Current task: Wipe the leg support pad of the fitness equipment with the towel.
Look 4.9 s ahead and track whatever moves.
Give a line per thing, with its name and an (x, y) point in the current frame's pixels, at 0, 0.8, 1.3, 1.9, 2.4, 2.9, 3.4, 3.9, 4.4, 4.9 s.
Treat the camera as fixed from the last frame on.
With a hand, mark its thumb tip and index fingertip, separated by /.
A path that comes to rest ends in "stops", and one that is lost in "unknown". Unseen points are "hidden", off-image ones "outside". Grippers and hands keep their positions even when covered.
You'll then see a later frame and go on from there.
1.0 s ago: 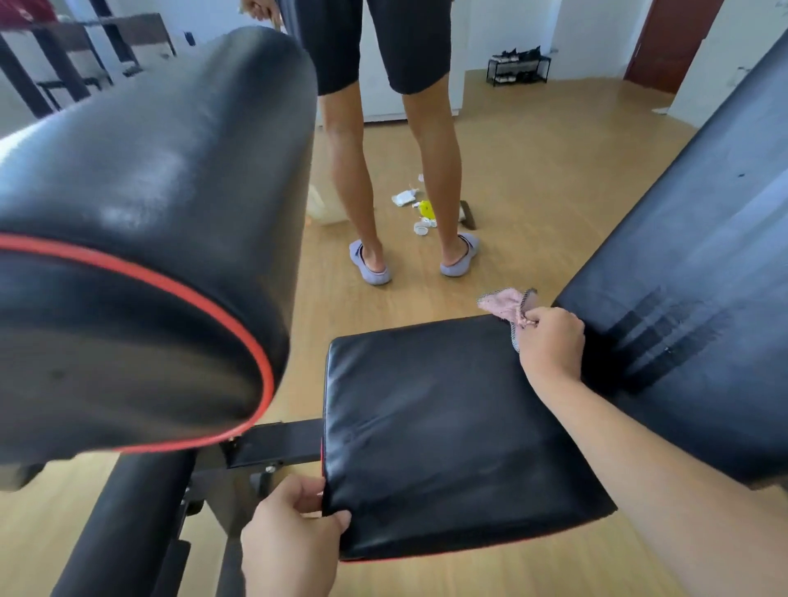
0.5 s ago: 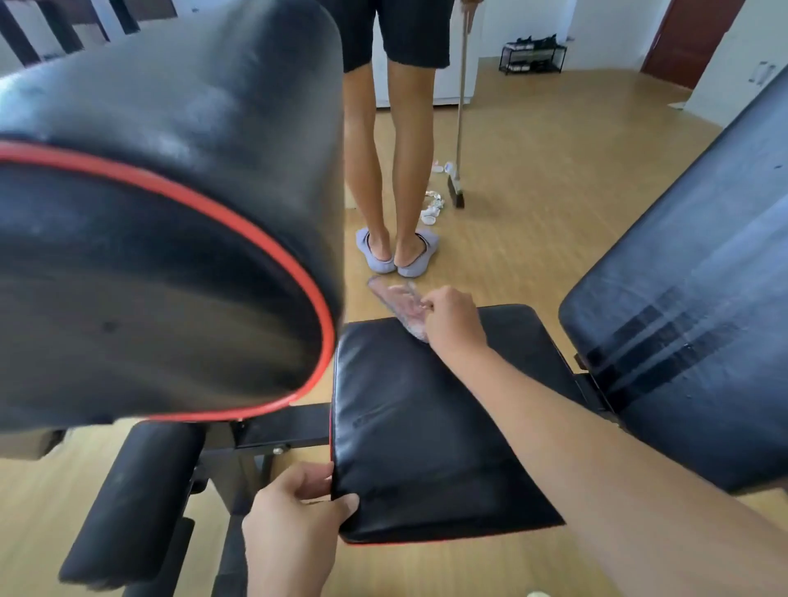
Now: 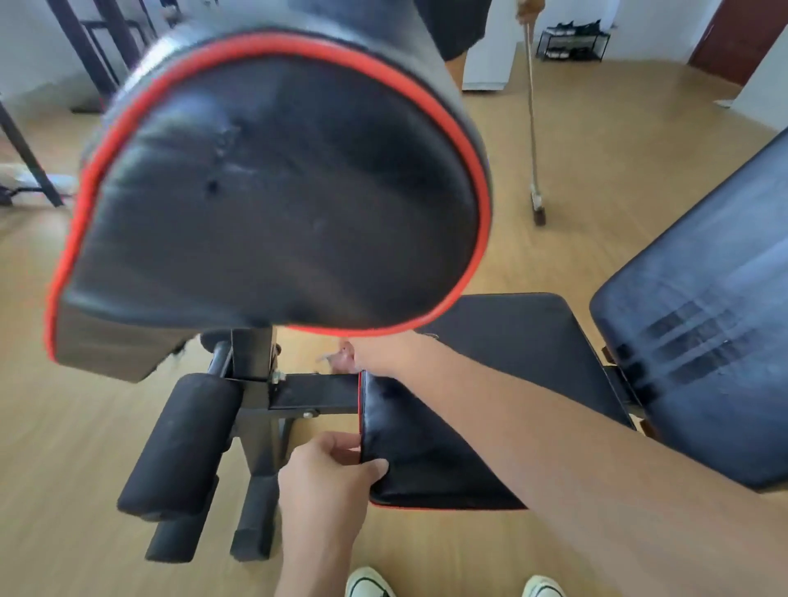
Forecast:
pink towel with checkered trim: (341, 358) (347, 414) (335, 413) (477, 285) (381, 304) (440, 295) (529, 290) (574, 327) (613, 400) (632, 453)
left hand: (381, 462)/(369, 443) (381, 453)/(342, 457) (387, 455)/(367, 435) (392, 467)/(372, 453) (400, 479)/(383, 463) (393, 472)/(375, 459) (389, 467)/(374, 455) (384, 467)/(377, 461) (384, 462)/(374, 456) (382, 459)/(373, 452)
right hand: (350, 338)/(345, 329) (356, 380)/(353, 386) (357, 379)/(355, 387) (503, 294)/(503, 301) (391, 299)/(394, 308) (447, 299)/(466, 309) (534, 289)/(563, 313) (575, 340)/(599, 363) (627, 420)/(668, 457) (641, 464)/(677, 524)

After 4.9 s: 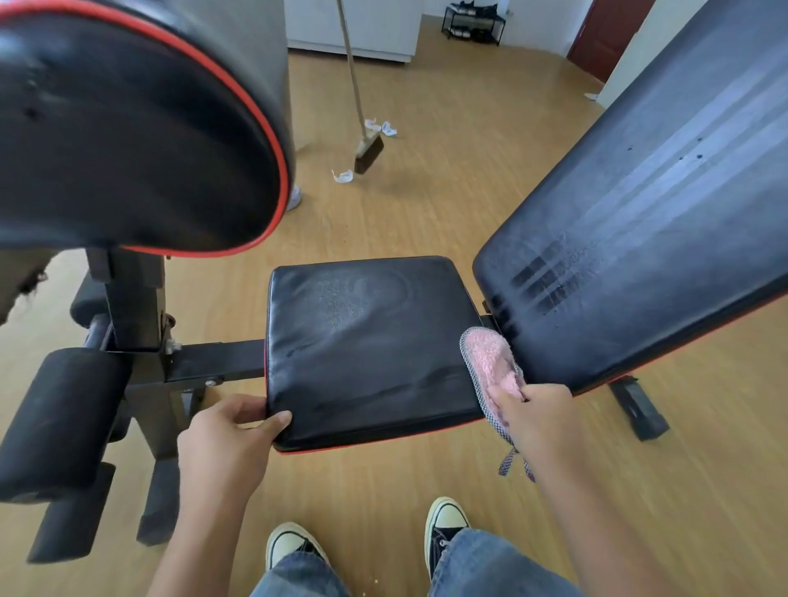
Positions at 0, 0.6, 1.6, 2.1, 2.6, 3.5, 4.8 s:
pink towel with checkered trim: (492, 378) (372, 452) (359, 444) (321, 444) (485, 364) (319, 398) (334, 406)
right hand: (499, 386)/(519, 424) (371, 415)/(367, 444) (356, 417)/(343, 453) (298, 429)/(304, 452) (483, 383)/(481, 401) (315, 431)/(301, 422) (329, 454)/(322, 457)

